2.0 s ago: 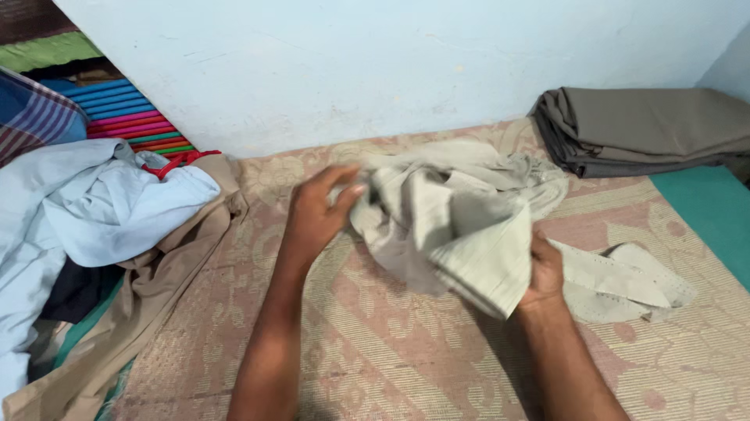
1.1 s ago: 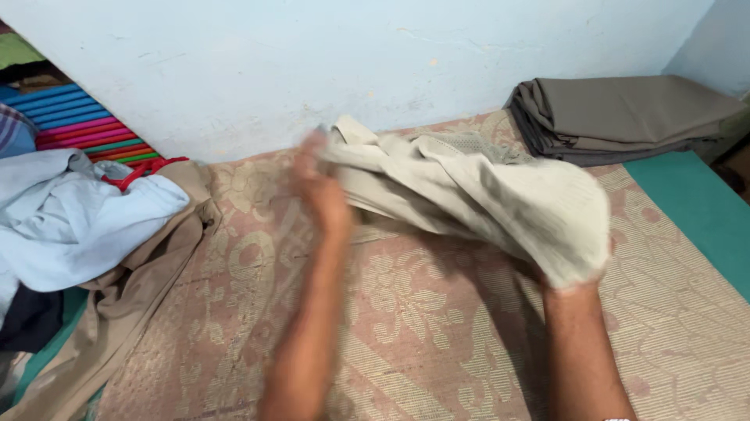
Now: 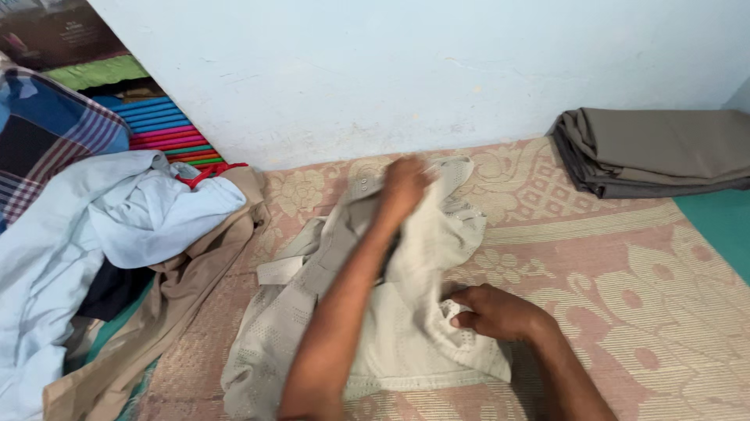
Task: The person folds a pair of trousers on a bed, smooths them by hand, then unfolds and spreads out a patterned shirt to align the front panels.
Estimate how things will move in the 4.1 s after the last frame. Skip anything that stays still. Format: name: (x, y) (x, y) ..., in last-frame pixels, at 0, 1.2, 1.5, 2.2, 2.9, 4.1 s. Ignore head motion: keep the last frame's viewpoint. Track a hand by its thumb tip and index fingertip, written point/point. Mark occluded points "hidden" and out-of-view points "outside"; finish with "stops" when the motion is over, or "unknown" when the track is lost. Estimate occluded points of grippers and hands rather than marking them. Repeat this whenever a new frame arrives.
beige patterned button-up shirt: (393, 292) (400, 265) (406, 234) (362, 259) (370, 257) (406, 285)
left hand: (428, 173)/(424, 175) (286, 240)/(284, 234) (340, 259)/(328, 238) (143, 283)/(150, 274) (357, 272)/(360, 268) (373, 199)/(364, 192)
right hand: (457, 324)/(444, 304) (595, 210)/(575, 205) (572, 212)/(560, 211) (448, 273)/(464, 214) (489, 259)/(485, 246) (516, 279)/(527, 273)

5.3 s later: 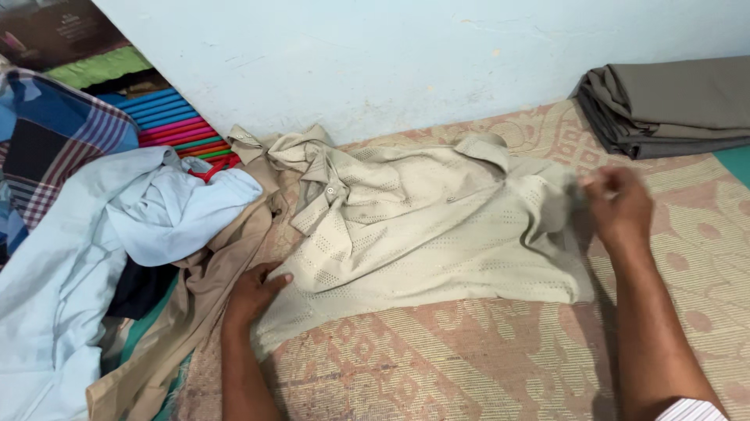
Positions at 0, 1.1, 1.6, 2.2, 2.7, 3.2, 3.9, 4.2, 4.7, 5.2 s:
beige patterned button-up shirt: (416, 228) (405, 224) (404, 218) (394, 217) (381, 225) (341, 291) (394, 76) (375, 139) (410, 246) (419, 247)
left hand: (291, 277)/(279, 266) (315, 272)/(317, 261) (303, 255)/(304, 248) (307, 262)/(306, 253) (197, 268)/(186, 272) (224, 262)/(224, 261) (26, 12)/outside (162, 199)/(176, 175) (240, 381)/(247, 371) (314, 253)/(300, 248)
right hand: (585, 182)/(601, 177) (538, 248)/(554, 238) (527, 269)/(518, 249) (534, 241)/(529, 200) (685, 177)/(636, 202) (615, 351)/(606, 346) outside (618, 120)/(624, 126) (625, 280)/(624, 270) (547, 208)/(573, 205)

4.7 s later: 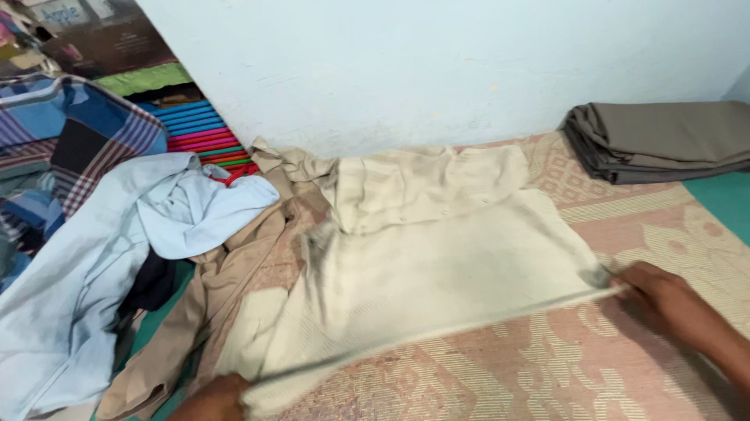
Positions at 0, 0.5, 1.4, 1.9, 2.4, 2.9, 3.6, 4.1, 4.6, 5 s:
beige patterned button-up shirt: (416, 257) (424, 259) (421, 268) (426, 262) (428, 264) (432, 265) (433, 260) (433, 265) (423, 267) (415, 265)
left hand: (240, 385)/(248, 376) (322, 261)/(307, 255) (243, 273)/(227, 275) (357, 275)/(350, 256) (359, 271)/(346, 250) (258, 260)/(259, 256) (263, 263)/(257, 261) (277, 294)/(270, 301) (257, 287)/(259, 295) (248, 288)/(248, 273)
right hand: (622, 298)/(621, 289) (548, 228)/(572, 227) (562, 230)/(584, 224) (551, 233)/(586, 205) (560, 234)/(564, 217) (574, 241)/(600, 240) (569, 258)/(581, 257) (573, 245)/(571, 243) (576, 243)/(570, 239) (569, 233)/(562, 227)

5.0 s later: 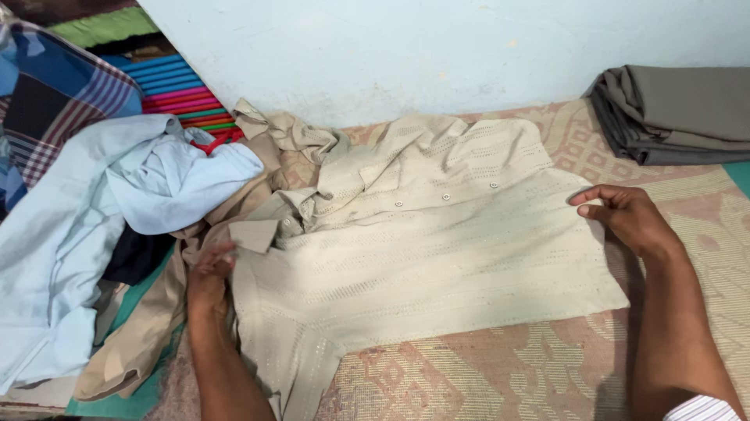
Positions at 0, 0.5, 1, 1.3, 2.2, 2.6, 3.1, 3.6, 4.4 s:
beige patterned button-up shirt: (410, 240) (416, 238) (417, 234) (417, 236) (409, 238) (447, 286) (438, 268) (425, 271) (408, 266)
left hand: (235, 257)/(235, 242) (248, 271)/(248, 258) (244, 263)/(244, 247) (246, 252)/(242, 240) (241, 303)/(244, 294) (239, 282)/(235, 275) (305, 220)/(296, 220) (258, 235)/(249, 234) (303, 228)/(295, 217)
right hand: (579, 211)/(573, 204) (579, 213)/(574, 202) (579, 219)/(571, 202) (584, 213)/(583, 203) (613, 228)/(606, 228) (621, 200)/(630, 196) (546, 215)/(561, 206) (550, 230)/(555, 221) (518, 216)/(530, 209)

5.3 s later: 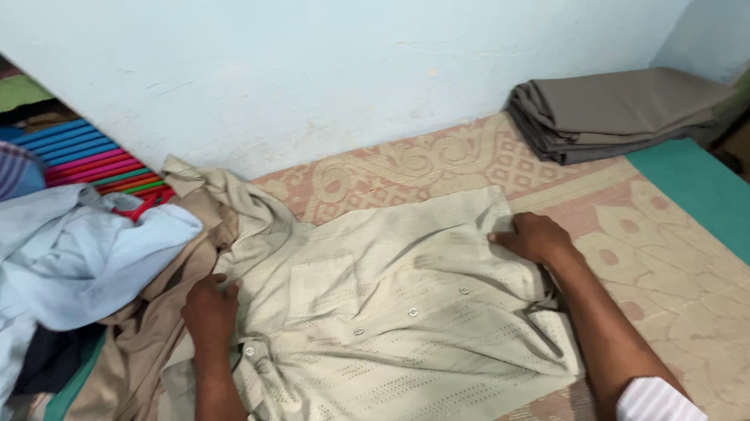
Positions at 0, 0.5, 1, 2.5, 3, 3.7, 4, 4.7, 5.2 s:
beige patterned button-up shirt: (387, 310) (400, 319) (404, 308) (409, 325) (432, 333) (487, 349) (476, 343) (377, 213) (381, 224)
left hand: (237, 285)/(224, 278) (215, 297)/(204, 296) (212, 301)/(206, 301) (205, 345)/(199, 337) (238, 374)/(233, 371) outside/(326, 420) (324, 333)/(323, 325) (162, 289)/(159, 282) (213, 310)/(216, 315)
right hand: (494, 241)/(518, 238) (503, 226)/(514, 225) (526, 202)/(538, 204) (556, 191)/(553, 194) (586, 178)/(580, 179) (564, 179)/(560, 181) (568, 174)/(565, 176) (586, 176)/(579, 172) (611, 164)/(605, 169)

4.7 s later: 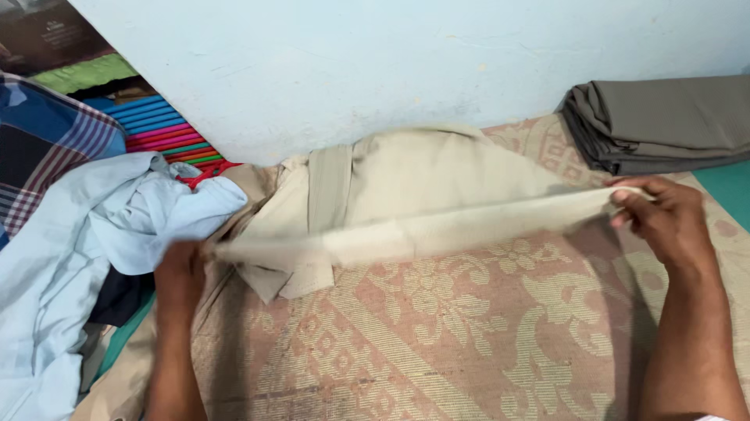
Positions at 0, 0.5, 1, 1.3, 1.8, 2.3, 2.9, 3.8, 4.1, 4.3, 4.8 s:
beige patterned button-up shirt: (398, 205) (403, 216) (433, 209) (437, 197) (394, 205) (396, 264) (416, 253) (419, 247) (416, 250) stops
left hand: (200, 252)/(198, 246) (241, 278)/(244, 282) (322, 245)/(322, 249) (294, 193)/(294, 194) (182, 265)/(175, 256) (212, 353)/(207, 340) (534, 298)/(525, 254) (532, 285)/(524, 281) (528, 281)/(523, 277) (525, 278)/(522, 273) (530, 284)/(535, 265)
right hand: (626, 188)/(618, 183) (658, 178)/(650, 184) (693, 177)/(671, 178) (683, 167)/(682, 166) (614, 209)/(606, 204) (601, 244)/(620, 249) (561, 229)/(577, 223) (554, 223)/(570, 202) (583, 239)/(593, 233) (579, 250)/(594, 234) (588, 225)/(593, 231)

